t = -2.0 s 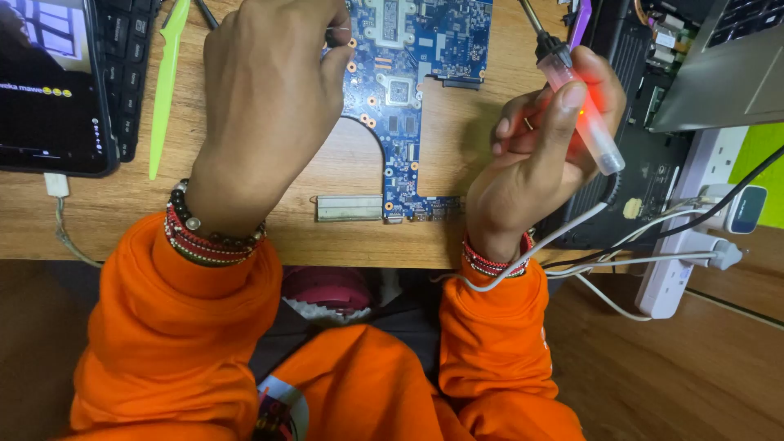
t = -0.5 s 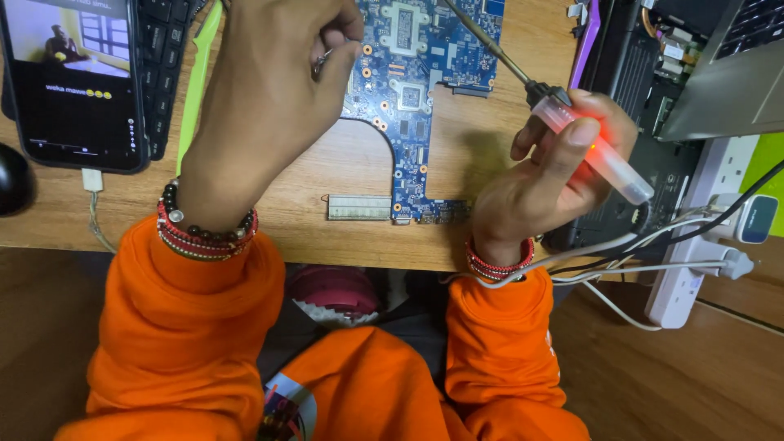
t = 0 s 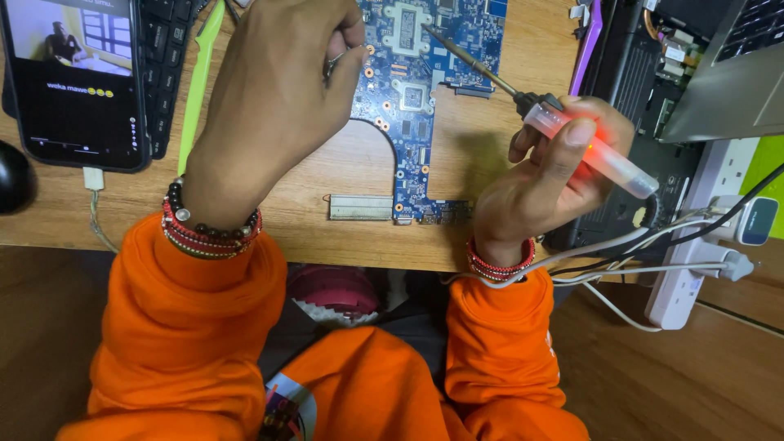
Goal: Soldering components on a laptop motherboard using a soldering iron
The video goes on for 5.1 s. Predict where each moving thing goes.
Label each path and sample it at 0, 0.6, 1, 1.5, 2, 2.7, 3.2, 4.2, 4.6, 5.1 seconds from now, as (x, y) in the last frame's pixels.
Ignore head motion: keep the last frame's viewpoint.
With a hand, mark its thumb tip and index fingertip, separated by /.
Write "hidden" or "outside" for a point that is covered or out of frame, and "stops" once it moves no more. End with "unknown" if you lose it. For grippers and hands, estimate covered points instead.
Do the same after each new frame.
soldering iron with translucent glowing red handle: (545, 118) (547, 108) (546, 111) (540, 124) (518, 141) (514, 138) (511, 140) stops
small coil of solder wire: (332, 61) (348, 47) (356, 51) (348, 69) (345, 90) (347, 91) (343, 107) stops
left hand: (347, 46)/(346, 52) (354, 44)/(349, 44) (354, 49)/(353, 52) (344, 58)/(348, 71) (347, 86)/(351, 97) (355, 90)/(354, 98) (340, 107)/(345, 106) stops
right hand: (587, 131)/(566, 113) (580, 120)/(568, 106) (579, 123)/(568, 111) (584, 136)/(568, 123) (572, 137)/(541, 136) (566, 132)/(540, 136) (564, 134)/(533, 136) (551, 128)/(522, 131) stops

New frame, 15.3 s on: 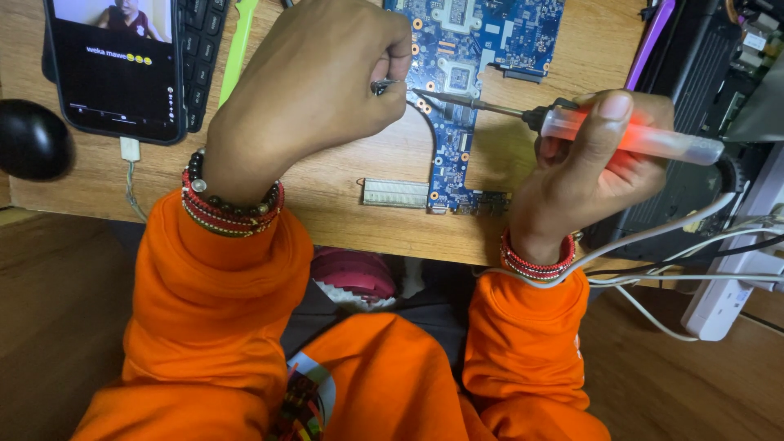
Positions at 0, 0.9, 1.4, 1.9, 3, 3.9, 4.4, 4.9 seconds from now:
small coil of solder wire: (381, 86) (377, 73) (375, 65) (376, 63) (375, 54) (377, 52) (377, 51) (375, 43)
left hand: (380, 75)/(379, 85) (374, 66)/(379, 68) (374, 59)/(378, 57) (375, 56)/(380, 54) (384, 49)/(383, 51) (394, 49)/(386, 47) (392, 50)/(387, 44) (388, 27)/(364, 45)
right hand: (623, 103)/(587, 125) (621, 101)/(587, 124) (622, 99)/(588, 124) (625, 91)/(587, 126) (628, 96)/(585, 127) (618, 91)/(581, 124) (628, 102)/(584, 133) (619, 120)/(593, 123)

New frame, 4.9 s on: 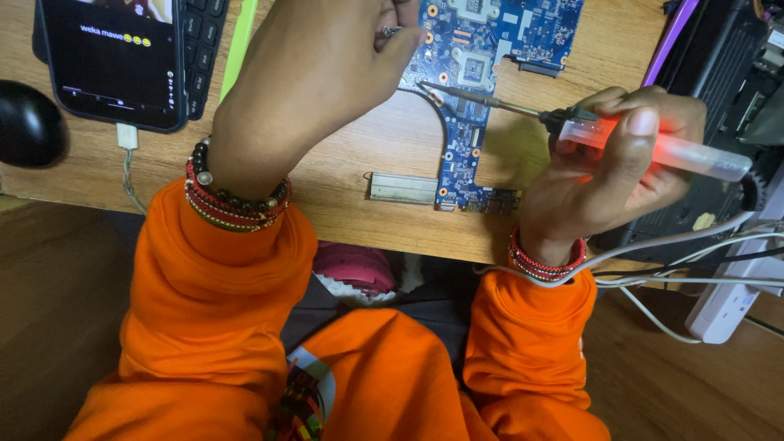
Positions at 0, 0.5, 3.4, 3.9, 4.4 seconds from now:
soldering iron with translucent glowing red handle: (579, 127) (577, 126) (586, 114) (596, 97) (588, 96)
right hand: (648, 121)/(615, 122) (641, 121)/(614, 128) (654, 118)/(631, 118) (643, 118)/(644, 100) (644, 103)/(664, 89)

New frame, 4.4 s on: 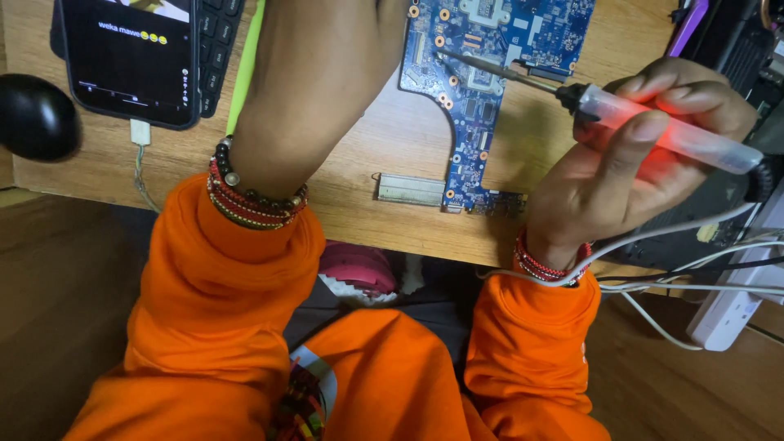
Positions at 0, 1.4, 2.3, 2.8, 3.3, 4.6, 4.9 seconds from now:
soldering iron with translucent glowing red handle: (597, 104) (584, 103) (586, 103) (610, 104) (703, 67) (772, 70) (774, 64)
blue laptop motherboard: (481, 76) (481, 76) (481, 76) (481, 76) (481, 76) (462, 58) (471, 18)
left hand: outside/(357, 19) (288, 71)/(286, 90) (287, 57)/(285, 80) unknown
right hand: (652, 112)/(672, 99) (640, 112)/(654, 102) (642, 116)/(649, 108) (665, 118)/(691, 115) (712, 121)/(747, 92) outside outside

